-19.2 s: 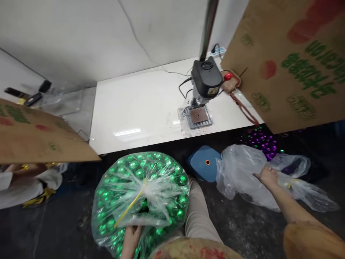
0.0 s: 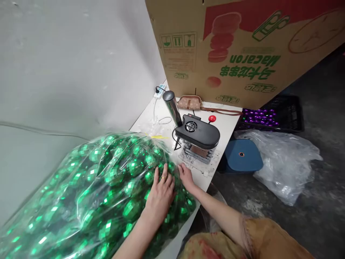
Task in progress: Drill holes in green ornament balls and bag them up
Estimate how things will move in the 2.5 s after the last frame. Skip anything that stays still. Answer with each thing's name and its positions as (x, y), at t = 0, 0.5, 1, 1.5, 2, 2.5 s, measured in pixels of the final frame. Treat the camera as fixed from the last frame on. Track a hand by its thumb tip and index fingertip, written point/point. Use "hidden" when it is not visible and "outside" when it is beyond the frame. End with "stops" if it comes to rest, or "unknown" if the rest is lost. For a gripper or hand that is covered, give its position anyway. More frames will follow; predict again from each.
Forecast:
clear bag of green ornament balls: (102, 198) (107, 199) (106, 202) (105, 203) stops
left hand: (179, 189)/(177, 176) (183, 200)/(175, 193) (183, 192)/(179, 174) (176, 187)/(176, 184) (173, 179)/(178, 166) (177, 179)/(177, 172)
right hand: (178, 166)/(177, 169) (183, 158)/(182, 160) (186, 154)/(184, 157) (179, 165)/(178, 160) (182, 176)/(182, 176) (183, 165)/(182, 166)

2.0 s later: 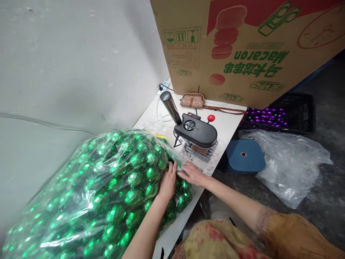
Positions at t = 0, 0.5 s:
right hand: (179, 172)/(180, 173) (182, 162)/(181, 163)

